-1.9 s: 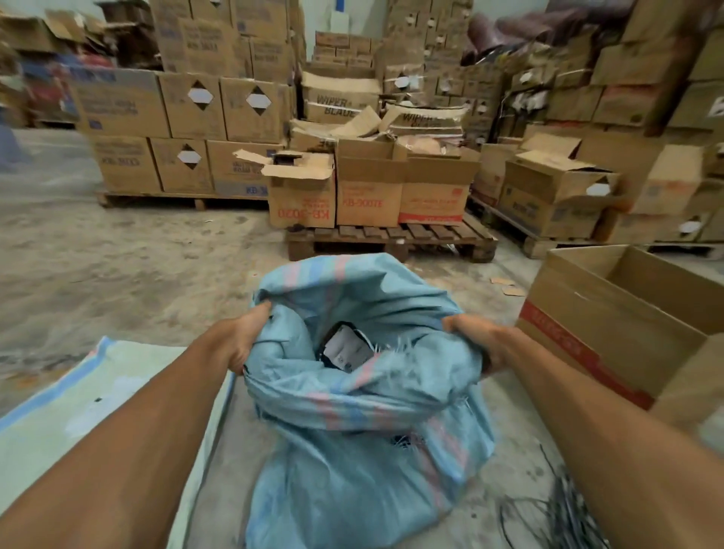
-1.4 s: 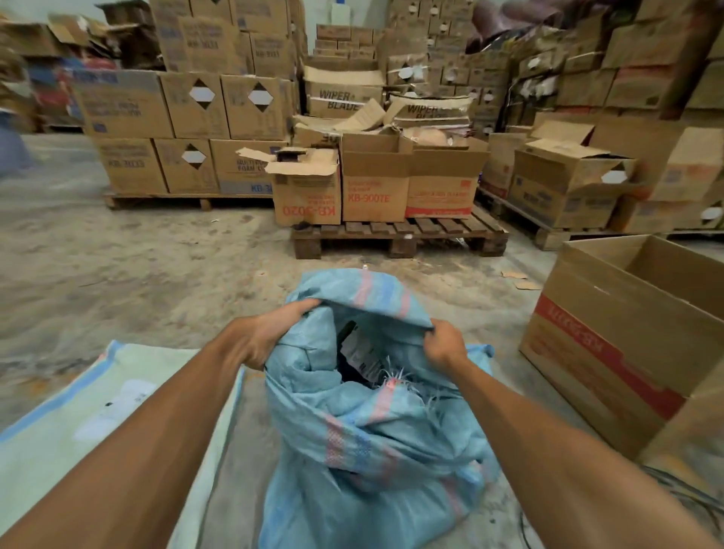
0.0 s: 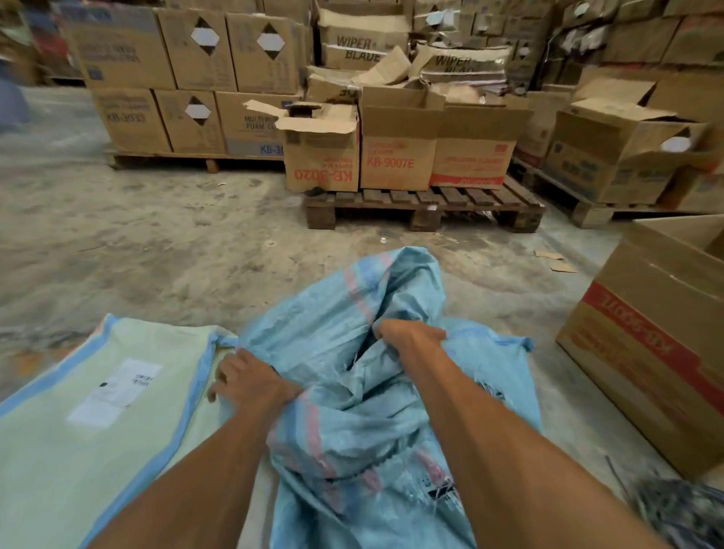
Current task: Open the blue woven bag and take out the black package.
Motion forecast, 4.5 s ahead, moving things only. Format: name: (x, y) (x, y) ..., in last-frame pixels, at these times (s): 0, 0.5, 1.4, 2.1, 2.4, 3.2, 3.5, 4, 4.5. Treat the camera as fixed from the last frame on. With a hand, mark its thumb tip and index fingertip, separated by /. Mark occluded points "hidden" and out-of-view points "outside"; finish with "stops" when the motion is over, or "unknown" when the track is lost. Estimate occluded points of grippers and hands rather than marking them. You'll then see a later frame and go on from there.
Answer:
blue woven bag: (379, 402) (395, 392) (423, 428) (407, 407) (413, 406) (435, 405) (435, 417) (423, 419) (411, 414)
left hand: (306, 382)/(244, 359) (284, 343)/(293, 343) (315, 317)/(331, 325) (298, 305)/(311, 320) unknown
right hand: (373, 322)/(417, 333) (480, 323)/(466, 335) (481, 354)/(515, 280) (504, 331)/(496, 341) unknown

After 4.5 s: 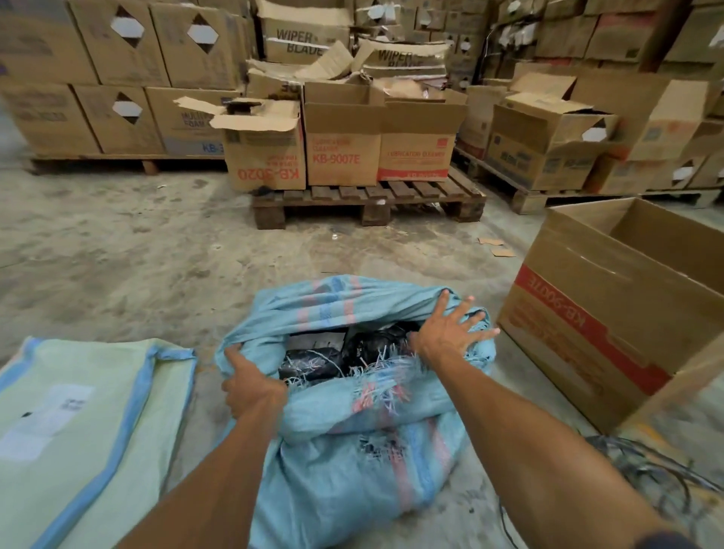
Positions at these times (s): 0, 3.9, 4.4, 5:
blue woven bag: (356, 408) (373, 362) (387, 383) (393, 372)
left hand: (272, 388)/(239, 355) (257, 293)/(269, 289) (292, 311)/(289, 328) (319, 331)/(335, 304)
right hand: (411, 329)/(450, 291) (547, 309)/(520, 312) (532, 330)/(516, 339) (429, 325)/(439, 297)

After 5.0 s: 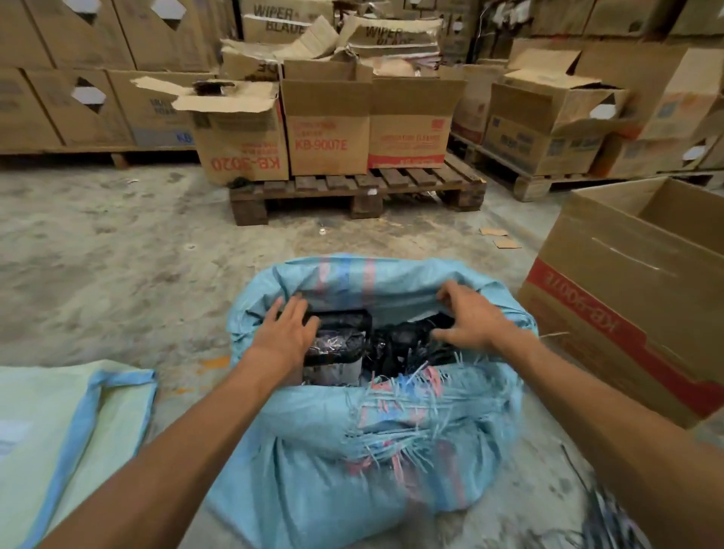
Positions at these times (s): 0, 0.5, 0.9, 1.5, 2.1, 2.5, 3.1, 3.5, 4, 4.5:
black package with white label: (334, 353) (327, 355) (333, 354) (153, 272) outside outside outside stops
black package with torn label: (409, 345) (409, 343) (409, 348) (367, 232) outside outside outside stops
black package with white label: (339, 320) (339, 320) (339, 320) (339, 320) (339, 320) (339, 320) (339, 320) (336, 343) (329, 338) (334, 334)
black package with torn label: hidden hidden hidden hidden hidden hidden hidden hidden (351, 392) (373, 382)
left hand: (297, 350)/(316, 315) (310, 372)/(316, 320) (333, 378)/(326, 333) (127, 206)/(107, 249) outside outside (211, 440)/(207, 431) (332, 349)/(326, 330) (333, 352)/(322, 301) (344, 352)/(332, 329)
right hand: (429, 339)/(440, 303) (451, 338)/(426, 297) (438, 338)/(420, 327) (384, 224)/(411, 186) outside outside (319, 365)/(323, 383) (412, 382)/(413, 390) (386, 400)/(374, 397) (387, 388)/(375, 361)

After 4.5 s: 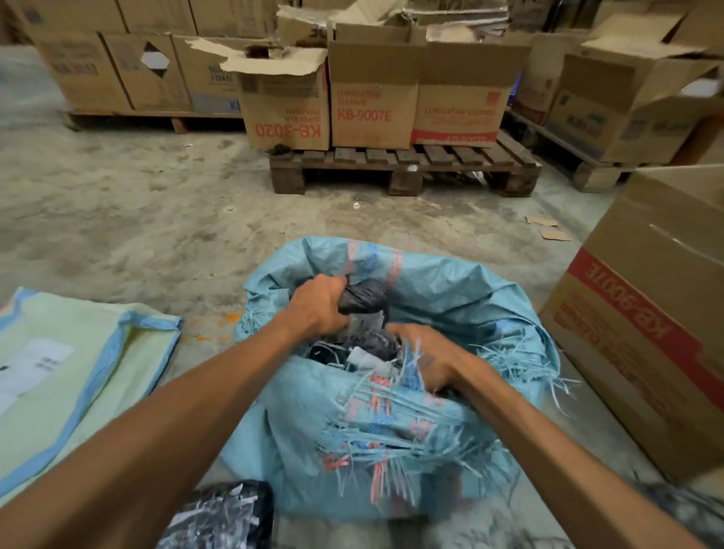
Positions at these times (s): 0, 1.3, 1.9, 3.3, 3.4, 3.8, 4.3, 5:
black package with white label: (351, 303) outside outside stops
black package with torn label: (379, 353) outside outside stops
black package with white label: hidden hidden hidden (355, 412) (355, 413) (352, 398) (354, 370) (204, 300)
black package with wide white label: hidden hidden hidden (434, 399) (433, 397) (468, 378) (439, 309) (357, 159)
left hand: (351, 318)/(343, 294) outside (267, 333)/(270, 312) (363, 451)/(358, 361) (367, 448)/(354, 375) (376, 427)/(353, 387) (378, 369)/(330, 333) (188, 299)/(176, 221)
right hand: (388, 359)/(381, 331) outside/(221, 513) (350, 300)/(342, 296) (432, 420)/(432, 362) (428, 408)/(425, 362) (447, 369)/(444, 359) (488, 354)/(450, 284) (417, 167)/(371, 119)

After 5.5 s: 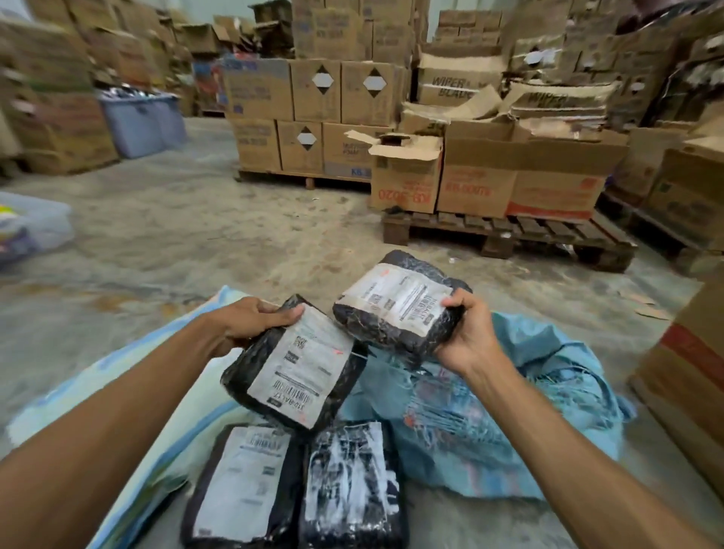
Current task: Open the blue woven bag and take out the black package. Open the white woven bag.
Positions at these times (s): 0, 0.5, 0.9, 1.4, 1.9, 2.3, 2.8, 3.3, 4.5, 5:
white woven bag with blue trim: (147, 408) (147, 408) (147, 408) (147, 408) (147, 408) (147, 408) (147, 408) (147, 408) (147, 408) (37, 407)
black package with white label: (296, 368) (254, 342) (236, 477) (241, 473) (246, 458) stops
black package with wide white label: (400, 303) (369, 364) (353, 481) (359, 474) (360, 467) stops
small black wrapped roll: hidden hidden hidden hidden hidden hidden (438, 379) (371, 315) (231, 453) (231, 453)
small black wrapped roll: (495, 387) (495, 387) (495, 387) (495, 387) (495, 387) (471, 390) (468, 392) (433, 314) hidden hidden
left hand: (311, 318)/(297, 335) (221, 297)/(234, 316) (211, 419)/(220, 450) (230, 407)/(207, 423) (450, 336)/(448, 333) (447, 391)/(433, 358) (445, 405)/(434, 361) (377, 348)/(375, 288) outside/(27, 487) (32, 490)/(38, 468)
right hand: (436, 307)/(412, 290) (394, 337)/(376, 342) (356, 435)/(357, 451) (368, 415)/(389, 413) (499, 356)/(489, 357) (483, 388)/(485, 362) (464, 395)/(482, 368) (420, 337)/(440, 296) (102, 456)/(84, 451) (93, 465)/(95, 447)

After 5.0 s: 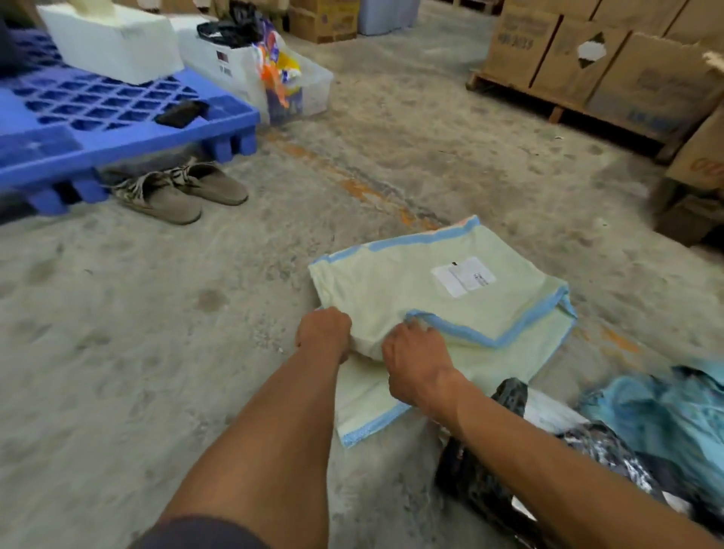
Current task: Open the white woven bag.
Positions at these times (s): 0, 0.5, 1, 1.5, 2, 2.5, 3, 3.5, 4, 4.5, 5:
white woven bag with blue trim: (436, 317) (436, 314) (429, 308) (401, 278) (439, 189) (496, 190) (459, 232) (428, 228) (437, 243) (424, 256) (440, 252)
left hand: (335, 350)/(334, 330) (359, 343)/(354, 326) (413, 258)/(408, 254) (418, 125)/(419, 139) outside outside (476, 53)/(491, 56) (590, 151)/(620, 58) (576, 12)/(543, 39) outside outside
right hand: (399, 366)/(393, 345) (412, 363)/(407, 347) (491, 337)/(479, 340) (489, 183)/(474, 191) outside outside outside outside/(697, 33) outside (643, 180)/(671, 163) outside/(715, 104)

